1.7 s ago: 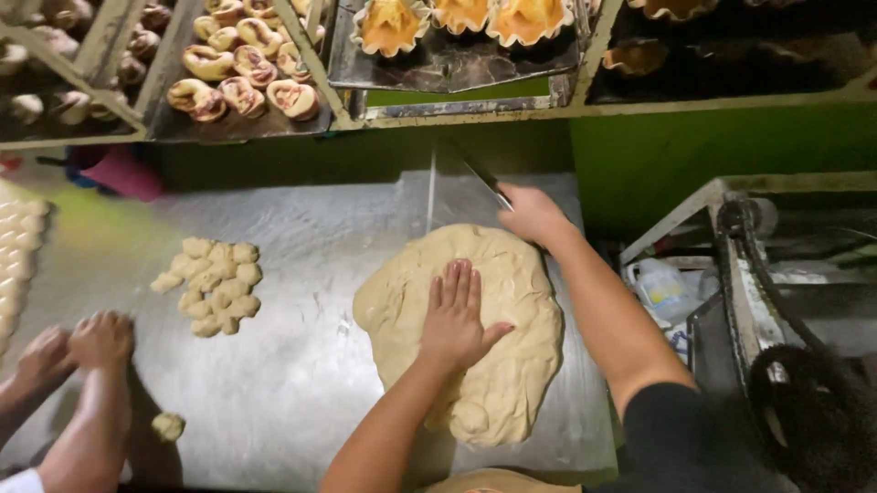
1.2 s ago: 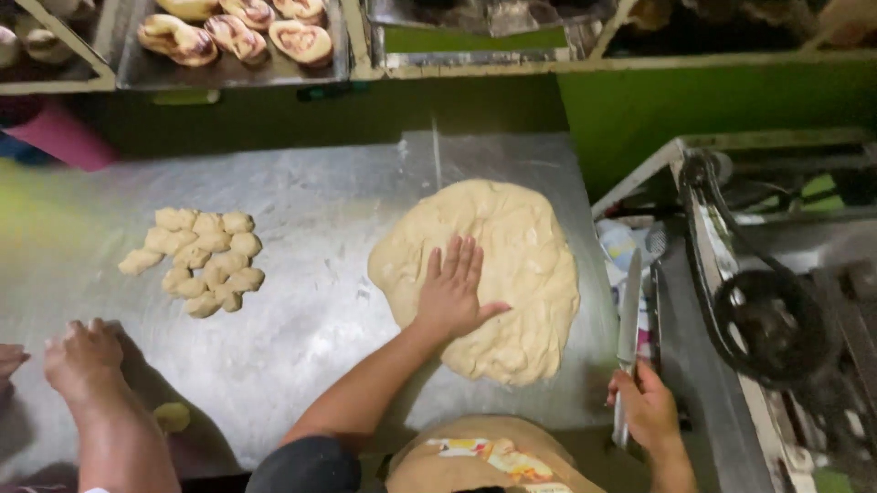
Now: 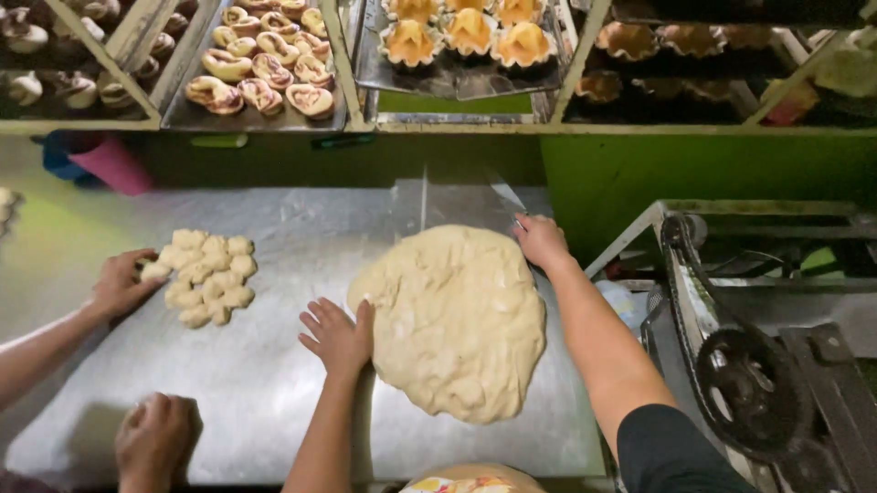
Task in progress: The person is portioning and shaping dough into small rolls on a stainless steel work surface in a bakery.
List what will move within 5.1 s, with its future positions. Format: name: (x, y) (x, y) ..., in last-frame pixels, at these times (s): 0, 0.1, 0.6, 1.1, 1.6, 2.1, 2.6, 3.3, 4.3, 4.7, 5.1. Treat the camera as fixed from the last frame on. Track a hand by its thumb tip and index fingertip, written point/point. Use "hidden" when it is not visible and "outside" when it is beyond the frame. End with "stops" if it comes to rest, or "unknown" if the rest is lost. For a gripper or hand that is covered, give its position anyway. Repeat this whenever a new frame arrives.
large dough slab: (449, 322) (453, 321) (466, 319) (475, 335) (466, 324) (452, 313) (464, 324) (460, 323) (458, 314) (467, 315) (449, 318)
left hand: (367, 303)/(322, 301) (382, 298)/(341, 286) (465, 298)/(440, 261) (482, 323)/(450, 295) (456, 285)/(441, 260) (448, 275)/(437, 254) (479, 416)/(455, 351) (439, 454)/(428, 384) (489, 374)/(494, 340) (478, 397)/(482, 363) (438, 328)/(430, 294)
right hand: (514, 229)/(515, 214) (511, 224)/(517, 212) (450, 299)/(454, 259) (472, 328)/(485, 281) (449, 281)/(460, 252) (444, 263)/(448, 252) (492, 409)/(485, 354) (442, 445)/(440, 386) (504, 352)/(491, 334) (502, 402)/(497, 369) (445, 349)/(455, 320)

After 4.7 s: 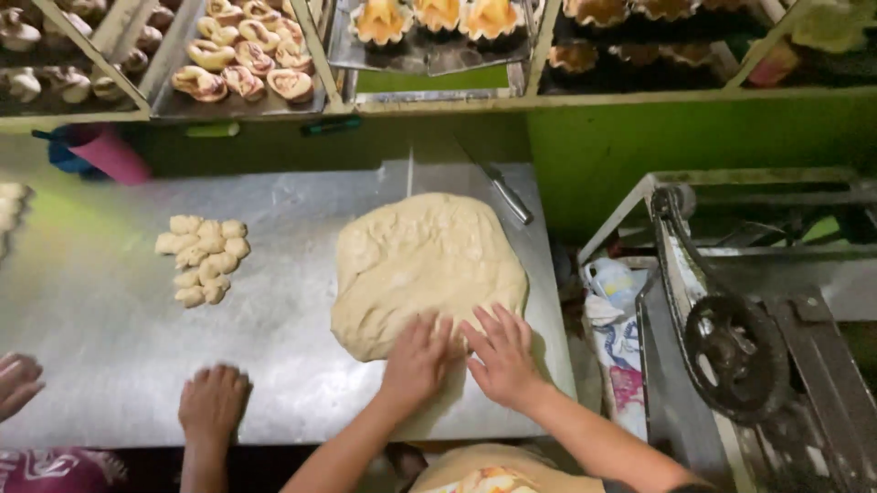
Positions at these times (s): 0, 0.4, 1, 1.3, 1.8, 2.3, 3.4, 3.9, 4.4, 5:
steel kitchen knife: (496, 179) (496, 179) (496, 179) (486, 164) (548, 240) (561, 363) (491, 358) (330, 311) (537, 390) (523, 333)
large dough slab: (430, 274) (424, 279) (426, 270) (429, 268) (428, 265) (428, 267) (430, 262) (434, 278) (428, 250) (428, 250)
cut dough strip: hidden hidden hidden hidden hidden hidden hidden (368, 326) (399, 384) hidden
left hand: (448, 354)/(448, 320) (408, 290)/(401, 258) (389, 230)/(374, 199) (423, 221)/(392, 191) (456, 206)/(428, 178) (497, 221)/(466, 185) (418, 332)/(385, 297) (373, 345)/(364, 335) (389, 390)/(375, 380) (343, 164)/(322, 161)
right hand: (467, 356)/(461, 325) (413, 308)/(423, 282) (396, 246)/(405, 239) (490, 189)/(497, 167) (547, 268)/(547, 255) (561, 390)/(561, 400) (501, 375)/(501, 369) (370, 323)/(376, 314) (580, 413)/(583, 404) (535, 363)/(535, 368)

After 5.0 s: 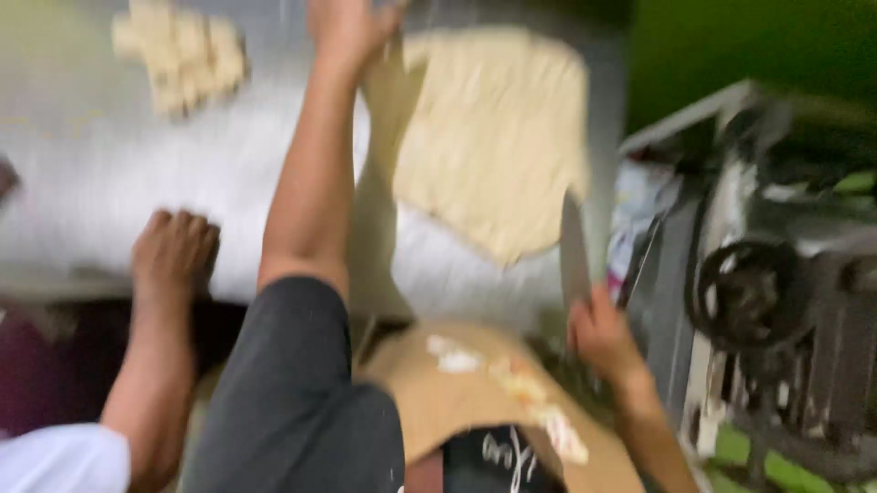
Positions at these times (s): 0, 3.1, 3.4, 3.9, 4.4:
steel kitchen knife: (575, 274) (500, 262) (411, 128) (511, 340) (533, 203)
large dough slab: (491, 137) (491, 137) (501, 154) (497, 201) (507, 172)
cut dough strip: hidden hidden (412, 133) (395, 185) hidden
left hand: (400, 4)/outside (429, 125)/(398, 95) (415, 158)/(402, 139) (413, 206)/(400, 188) (522, 277)/(526, 232)
right hand: (579, 307)/(577, 312) (506, 296)/(520, 302) (429, 145)/(430, 132) (526, 372)/(536, 372) (555, 245)/(572, 240)

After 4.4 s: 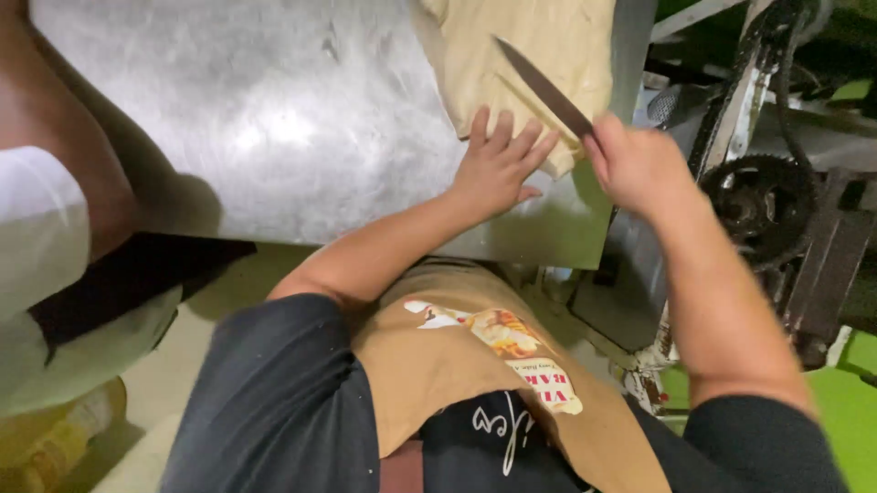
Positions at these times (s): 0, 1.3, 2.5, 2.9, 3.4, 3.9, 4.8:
steel kitchen knife: (562, 107) (665, 195) (603, 191) (521, 82) (703, 100) (540, 60) (649, 31)
large dough slab: (528, 66) (521, 73) (521, 73) (539, 52) (597, 77) (571, 33) (573, 5)
cut dough strip: hidden hidden (402, 135) (356, 144) stops
cut dough strip: hidden hidden hidden (524, 111) (482, 102) (382, 78) (382, 78)
cut dough strip: hidden hidden hidden hidden hidden (547, 89) (509, 159)
right hand: (581, 158)/(599, 152) (661, 225)/(666, 226) (619, 228)/(626, 226) (568, 111)/(578, 96) (720, 139)/(730, 126) (598, 68)/(597, 61) (710, 44)/(701, 22)

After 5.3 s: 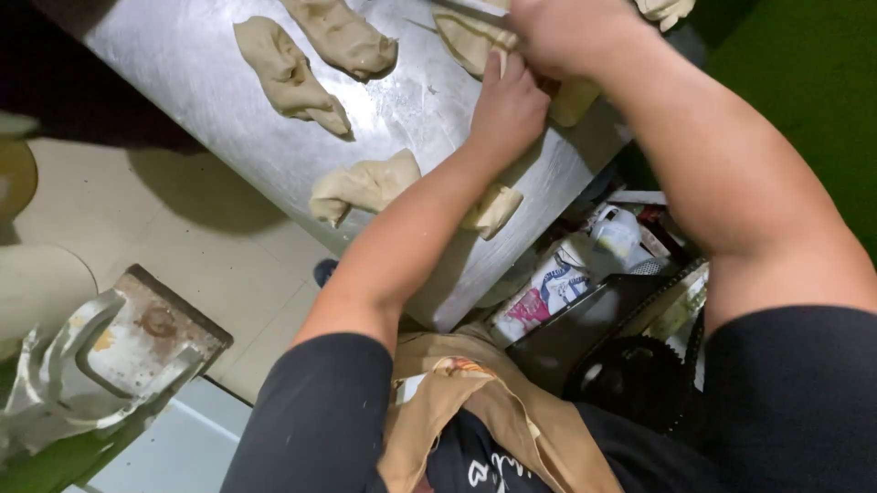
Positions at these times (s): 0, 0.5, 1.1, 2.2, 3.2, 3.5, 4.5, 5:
steel kitchen knife: (486, 16) (696, 170) (635, 168) (542, 298) (525, 200) (469, 186) (564, 249) (598, 248)
large dough slab: (514, 38) (531, 13) (552, 16) (532, 75) (461, 30) (469, 29) (558, 100) outside
cut dough strip: (480, 48) (527, 136) hidden outside stops
left hand: (538, 98)/(547, 79) (503, 155)/(488, 139) (520, 22)/outside (527, 124)/(576, 83) outside (494, 28)/outside (579, 79)/(570, 68) outside
right hand: (542, 50)/(549, 44) (724, 212)/(743, 204) (618, 209)/(624, 213) (528, 312)/(532, 318) (487, 208)/(493, 209) (433, 189)/(440, 188) (557, 256)/(563, 247) (588, 263)/(599, 248)

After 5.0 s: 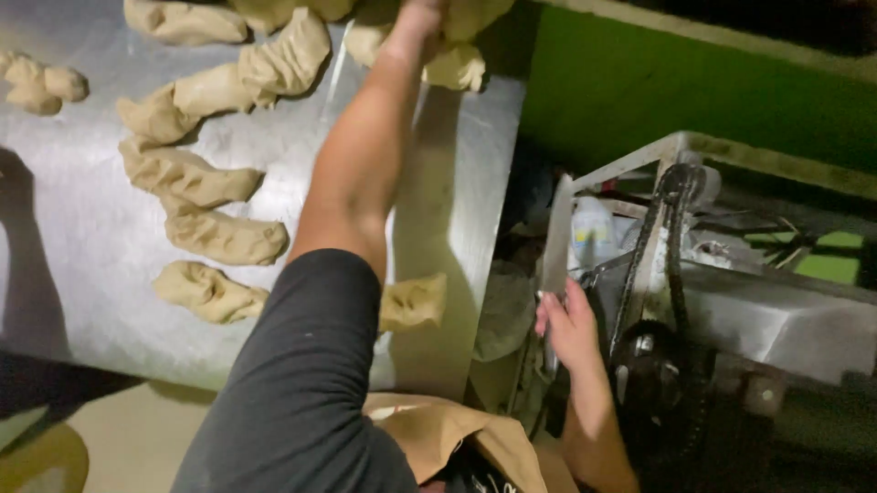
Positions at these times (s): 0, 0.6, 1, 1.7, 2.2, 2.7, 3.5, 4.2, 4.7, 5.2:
steel kitchen knife: (555, 271) (409, 120) stops
large dough slab: (466, 16) hidden hidden hidden hidden hidden (276, 25) stops
cut dough strip: (185, 101) (185, 101) (185, 101) (185, 101) hidden hidden (208, 88) (136, 324) (178, 315) (195, 290)
cut dough strip: (188, 174) (188, 174) (188, 174) (224, 201) (359, 237) stops
cut dough strip: (210, 292) (210, 292) (210, 292) (210, 292) (222, 297) (203, 308) (279, 324) stops
cut dough strip: (408, 303) (384, 321) (424, 166) (416, 193) stops
cut dough strip: (285, 58) hidden hidden hidden hidden hidden (235, 47) hidden hidden (164, 148)
left hand: outside (321, 389)/(304, 333) (327, 219)/(312, 192) (116, 240)/(81, 215) (211, 251)/(207, 234) (193, 315)/(174, 304) (187, 151)/(127, 96) outside (179, 386)/(143, 347) (139, 340)/(105, 252)
right hand: (549, 294)/(552, 275) (392, 348)/(385, 283) (396, 216)/(386, 192) (262, 231)/(252, 217) (219, 274)/(235, 243) (228, 337)/(205, 302) (231, 137)/(196, 82) (168, 437)/(191, 407) (173, 370)/(184, 328) (138, 275)/(122, 238)

